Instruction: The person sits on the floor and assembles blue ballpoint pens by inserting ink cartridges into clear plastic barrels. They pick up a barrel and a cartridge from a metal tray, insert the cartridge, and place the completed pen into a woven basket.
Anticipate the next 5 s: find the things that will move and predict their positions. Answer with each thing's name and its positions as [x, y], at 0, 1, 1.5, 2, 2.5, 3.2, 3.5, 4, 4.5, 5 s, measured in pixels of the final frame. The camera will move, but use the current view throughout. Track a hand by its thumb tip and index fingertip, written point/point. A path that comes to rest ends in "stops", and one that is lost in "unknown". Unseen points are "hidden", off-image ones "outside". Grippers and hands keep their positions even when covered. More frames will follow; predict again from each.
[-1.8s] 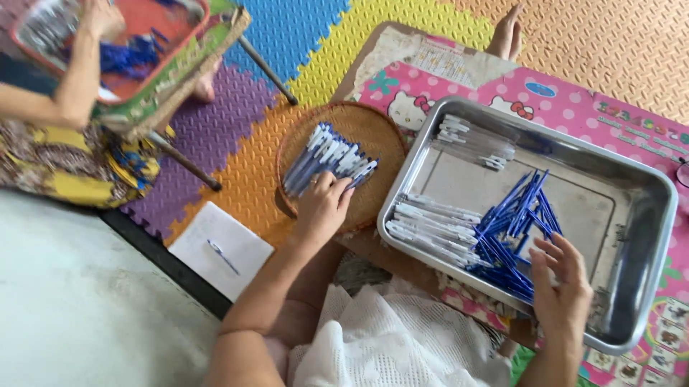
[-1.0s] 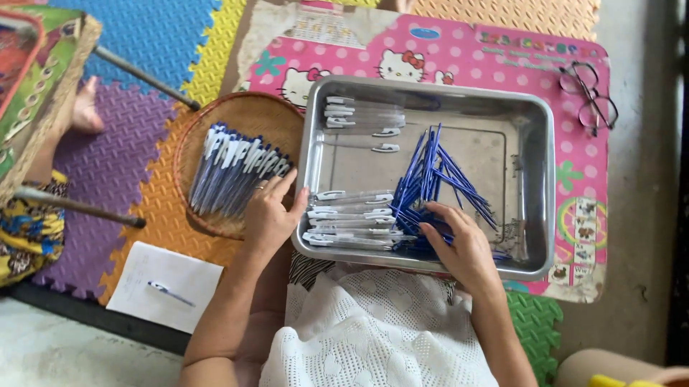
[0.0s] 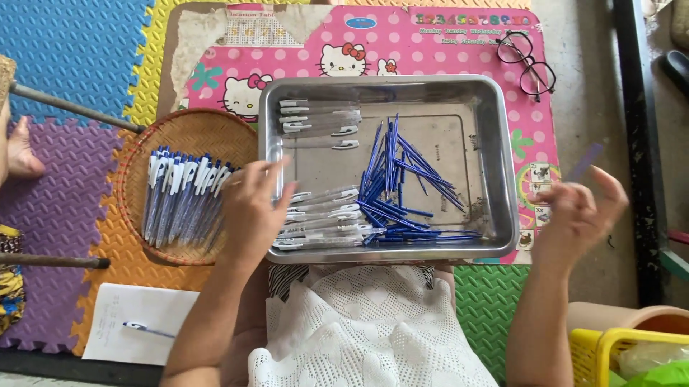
blue ink cartridge: [580, 168] [574, 188] [577, 190] [585, 208] [544, 215] [465, 228] [455, 227] [450, 228] [436, 251] [460, 236]
left hand: [295, 185]/[290, 162] [365, 200]/[377, 194] unknown
right hand: [560, 189]/[574, 179] [552, 193]/[570, 180] [556, 191]/[575, 181] [566, 203]/[581, 195] [493, 210]/[501, 193] [478, 234]/[453, 224] [461, 228]/[450, 216] [454, 232]/[476, 188] [446, 234]/[426, 233] [439, 238]/[433, 224]

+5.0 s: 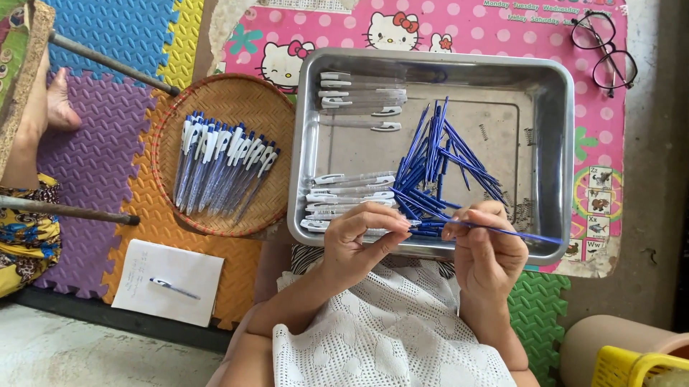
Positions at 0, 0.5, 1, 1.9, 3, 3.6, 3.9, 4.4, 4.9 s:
blue ink cartridge: [503, 231] [475, 236] [457, 225] [506, 217] hidden hidden hidden hidden hidden
clear pen barrel with white clip: hidden hidden hidden [419, 191] [382, 249] [429, 300] [370, 237] [365, 211] [405, 215]
blue pen plunger: hidden hidden hidden hidden [502, 194] [502, 194] [502, 194] [478, 191] [488, 224]
left hand: [407, 235]/[406, 229] [410, 238]/[409, 226] [421, 239]/[421, 232] [402, 186]/[420, 183] [375, 261]/[392, 247] [414, 293]/[427, 282] [372, 249]/[377, 235] [372, 218]/[375, 189] [410, 223]/[417, 191]
right hand: [479, 231]/[474, 216] [470, 238]/[476, 232] [463, 228]/[444, 222] [517, 221]/[502, 209] [419, 256]/[408, 248] [438, 239]/[433, 230] [494, 193]/[494, 179] [470, 203]/[463, 187] [450, 223]/[443, 212]

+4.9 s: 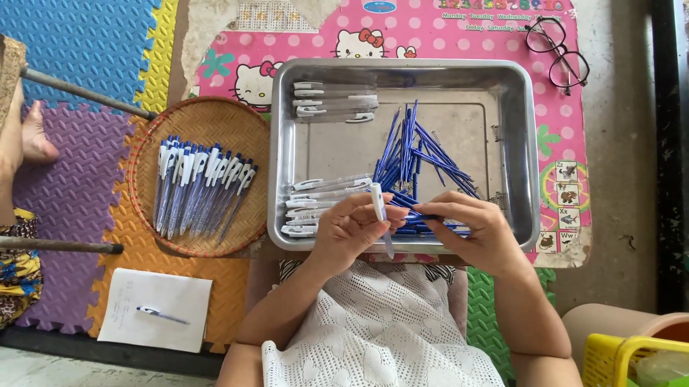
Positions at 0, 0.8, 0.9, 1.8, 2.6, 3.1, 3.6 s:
clear pen barrel with white clip: [382, 218] [397, 265] [396, 265] [420, 247] [423, 237] stops
blue pen plunger: [426, 216] [479, 242] [476, 241] [433, 252] [436, 231] [442, 241] [450, 255]
left hand: [388, 226]/[392, 194] [392, 275]/[414, 245] [392, 276]/[416, 247] [402, 276]/[427, 244] [408, 275]/[431, 244] [409, 279]/[432, 247] [403, 272]/[435, 247]
right hand: [425, 223]/[418, 212] [472, 215]/[454, 197] [471, 216]/[453, 193] [454, 227]/[429, 207] [456, 205]/[442, 198] [457, 212]/[440, 206] [461, 209]/[441, 197]

